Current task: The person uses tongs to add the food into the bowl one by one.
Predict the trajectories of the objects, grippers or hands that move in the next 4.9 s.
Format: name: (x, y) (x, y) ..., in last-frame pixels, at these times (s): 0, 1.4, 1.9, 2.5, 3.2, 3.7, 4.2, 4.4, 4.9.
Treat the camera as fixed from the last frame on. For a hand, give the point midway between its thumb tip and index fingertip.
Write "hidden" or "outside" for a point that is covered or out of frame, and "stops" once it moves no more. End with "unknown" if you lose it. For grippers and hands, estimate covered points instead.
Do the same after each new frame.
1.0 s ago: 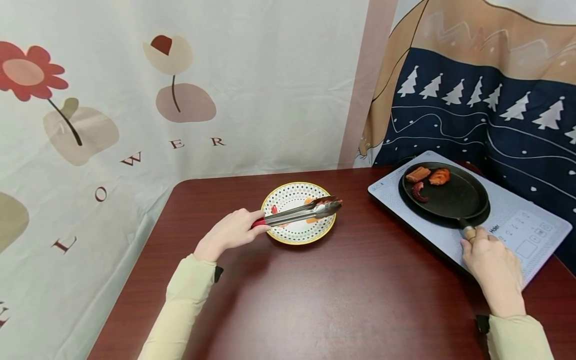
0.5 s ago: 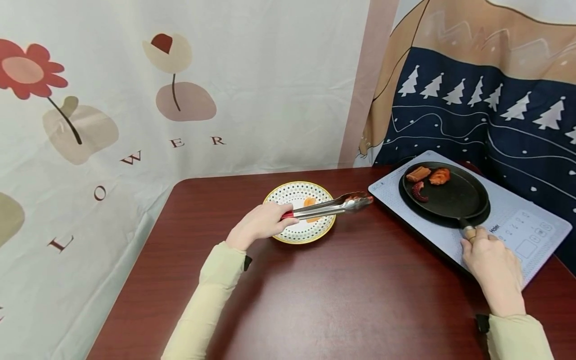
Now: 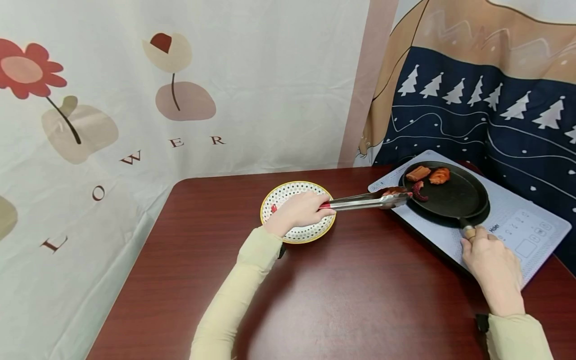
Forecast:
metal tongs with red grips: (364, 201) (424, 196) (432, 192) (439, 190) (429, 183) (430, 187) (431, 192) (430, 189) (422, 186)
red-brown chicken drumette: (398, 192) (450, 185) (453, 180) (458, 180) stops
left hand: (321, 212) (392, 212) (407, 208) (413, 204) (399, 201) (398, 207) (398, 210) (397, 209) (390, 208)

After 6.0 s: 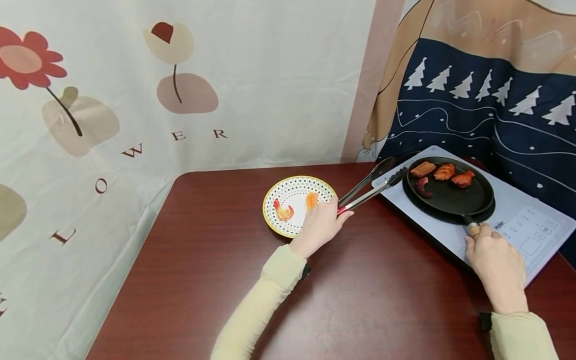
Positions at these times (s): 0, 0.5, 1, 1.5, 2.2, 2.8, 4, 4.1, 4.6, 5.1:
metal tongs with red grips: (365, 188) (333, 197) (302, 207) (297, 212) (296, 214) (294, 209) (322, 197) (329, 195) (369, 187) (404, 192)
orange salmon slice: (312, 201) (312, 201) (312, 201) (312, 201) (310, 205) (310, 201) (342, 185) (348, 183) (388, 178) (425, 187)
left hand: (337, 213) (306, 222) (278, 234) (275, 243) (271, 243) (267, 239) (295, 224) (301, 223) (340, 215) (372, 218)

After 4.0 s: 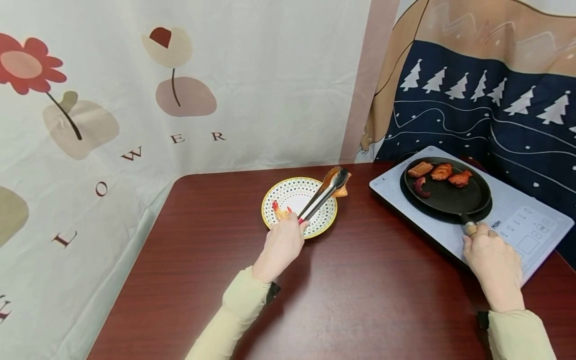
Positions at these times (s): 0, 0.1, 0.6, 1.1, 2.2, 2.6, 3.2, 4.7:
metal tongs with red grips: (320, 198) (326, 196) (366, 188) (401, 192) (425, 198) (425, 200) (423, 198) (410, 193)
orange salmon slice: (339, 186) (345, 184) (385, 179) (422, 187) (441, 196) (441, 196) (442, 197) (434, 192)
left hand: (294, 225) (299, 224) (338, 216) (370, 218) (394, 221) (394, 222) (391, 220) (379, 219)

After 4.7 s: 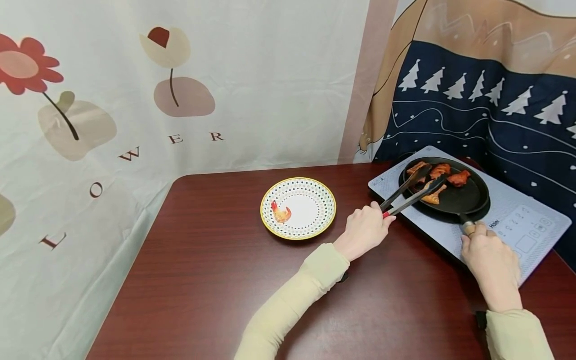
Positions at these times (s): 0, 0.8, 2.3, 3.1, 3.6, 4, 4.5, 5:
metal tongs with red grips: (409, 193) (367, 200) (270, 231) (271, 231) (267, 229) (272, 229) (271, 223) (271, 218)
shrimp with red tail: (282, 213) (282, 213) (282, 213) (280, 212) (283, 214) (284, 214) (283, 209) (286, 202)
left hand: (378, 219) (338, 228) (249, 264) (249, 263) (246, 261) (249, 261) (244, 257) (245, 253)

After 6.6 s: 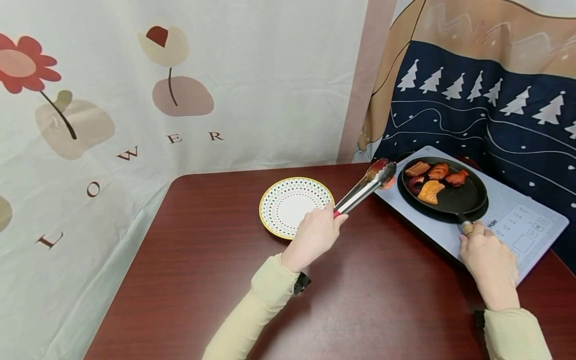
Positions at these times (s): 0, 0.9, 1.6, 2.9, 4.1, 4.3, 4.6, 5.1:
metal tongs with red grips: (363, 189) (423, 192) (435, 198) (435, 201) (430, 198) (423, 197) (406, 193) (362, 197)
shrimp with red tail: (384, 175) (443, 183) (449, 194) (448, 198) (453, 199) stops
left hand: (332, 219) (391, 220) (403, 221) (403, 224) (397, 222) (390, 220) (374, 219) (332, 221)

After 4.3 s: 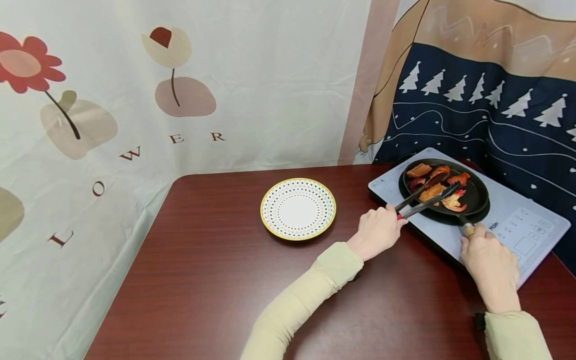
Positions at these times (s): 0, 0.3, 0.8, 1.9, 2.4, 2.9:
metal tongs with red grips: (424, 198) (407, 194) (363, 198) (293, 210) stops
left hand: (392, 222) (375, 220) (333, 221) (264, 233) stops

